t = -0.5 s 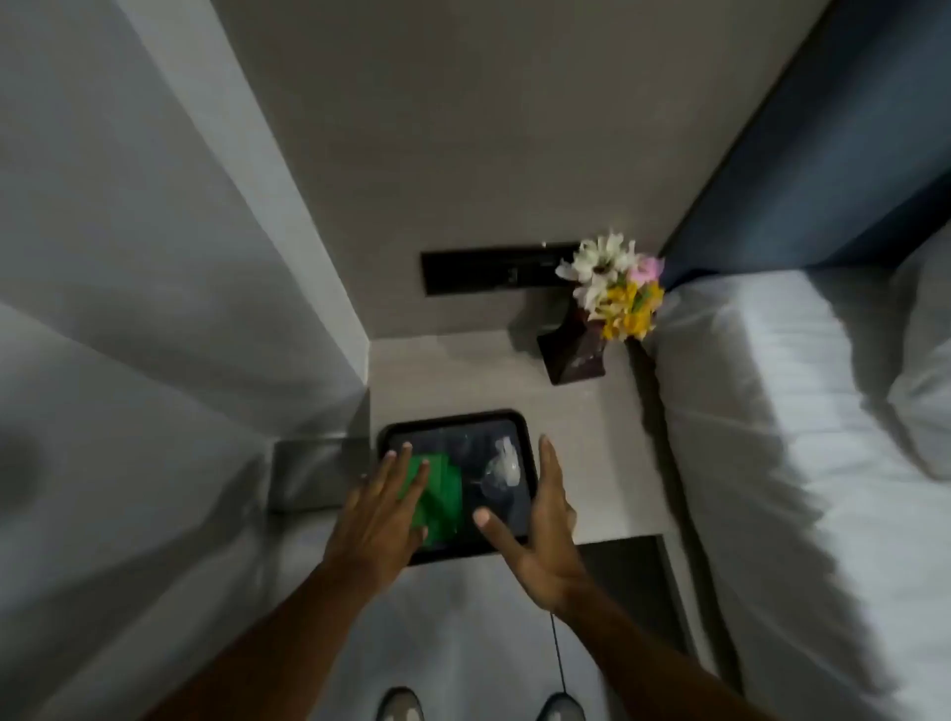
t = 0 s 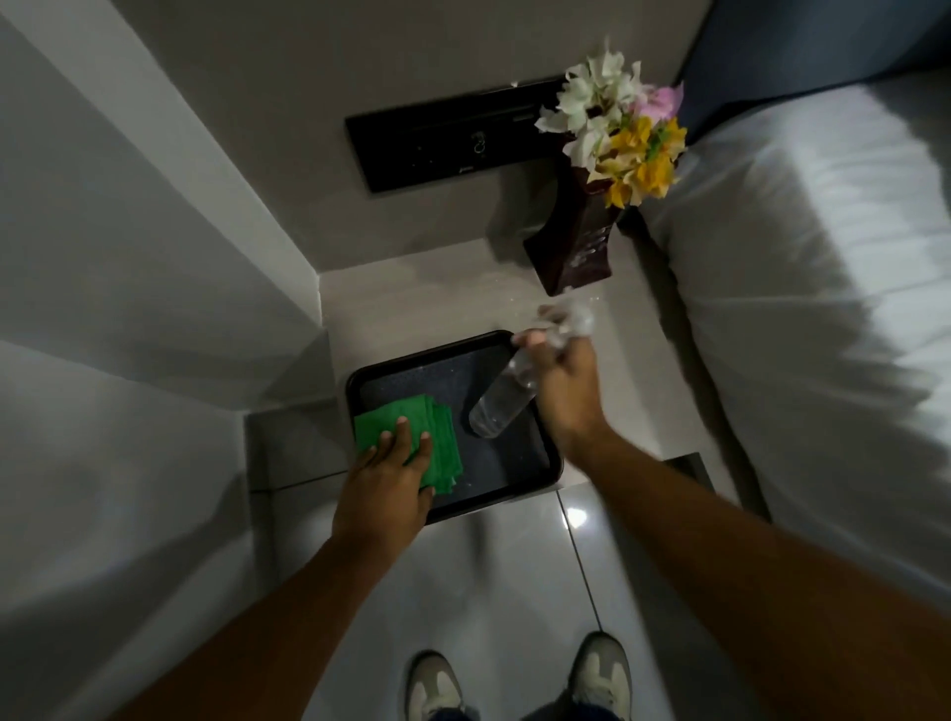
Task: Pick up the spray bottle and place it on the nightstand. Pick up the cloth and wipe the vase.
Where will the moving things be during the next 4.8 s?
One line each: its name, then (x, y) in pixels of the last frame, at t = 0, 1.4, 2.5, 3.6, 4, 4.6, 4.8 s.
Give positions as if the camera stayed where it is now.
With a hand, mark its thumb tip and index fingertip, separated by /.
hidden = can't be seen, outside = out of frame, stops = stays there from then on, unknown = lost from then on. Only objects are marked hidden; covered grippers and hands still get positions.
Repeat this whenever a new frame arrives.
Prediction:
clear spray bottle: (520, 381) (411, 270) (396, 288) stops
green cloth: (409, 442) (389, 445) (379, 461) (549, 352) (722, 234) (627, 227) (620, 229)
left hand: (429, 490)/(424, 435) (423, 497)/(427, 431) (361, 480)/(390, 423) (505, 354)/(529, 340) (666, 208)/(694, 199) (643, 201)/(689, 107) (623, 209)/(664, 113)
right hand: (545, 333)/(540, 319) (403, 244)/(410, 229) (404, 485)/(408, 422) (492, 434)/(532, 352) (630, 313)/(666, 265) (552, 235)/(628, 231) (568, 230)/(625, 236)

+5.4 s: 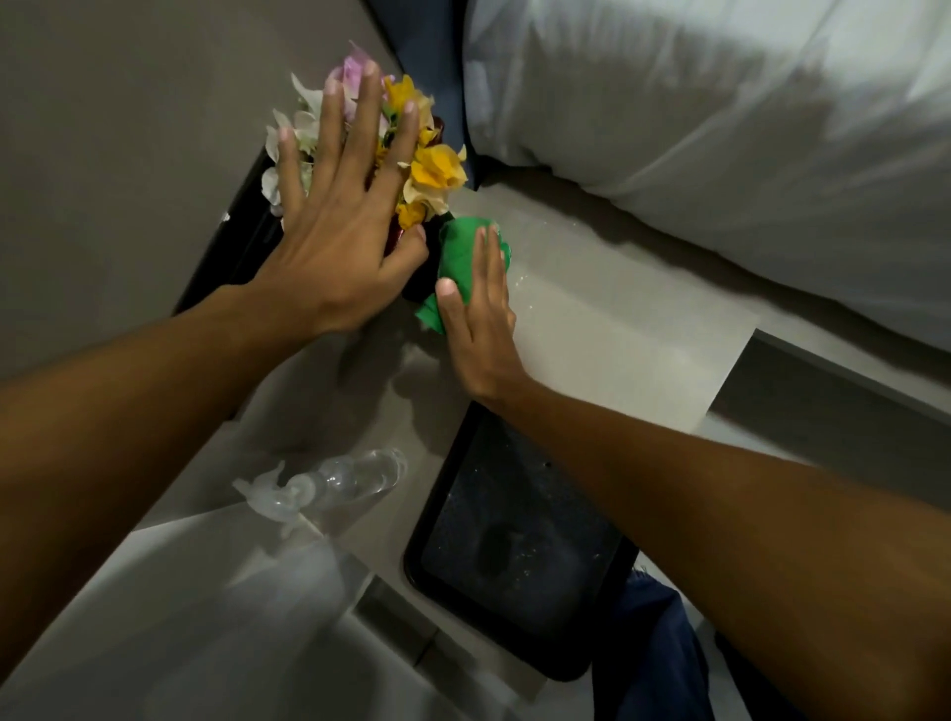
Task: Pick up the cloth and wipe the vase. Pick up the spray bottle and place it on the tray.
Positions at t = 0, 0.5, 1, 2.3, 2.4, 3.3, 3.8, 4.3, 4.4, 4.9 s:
green cloth: (467, 269) (453, 300) (463, 287) (475, 281) (468, 294) (479, 276) (478, 463) (509, 560) (535, 615) (505, 552)
left hand: (423, 222)/(409, 92) (422, 220)/(410, 92) (430, 217)/(419, 87) (428, 222)/(421, 92) (427, 223)/(421, 96) (426, 218)/(415, 95) (445, 215)/(412, 99) (396, 386)/(263, 268) (430, 552)/(321, 478) (550, 588)/(467, 546)
right hand: (450, 275)/(485, 230) (432, 309)/(461, 263) (443, 274)/(480, 236) (458, 265)/(482, 227) (456, 271)/(478, 235) (453, 310)/(482, 239) (501, 524)/(451, 449) (531, 660)/(465, 549) (528, 653)/(460, 553) (378, 541)/(368, 443)

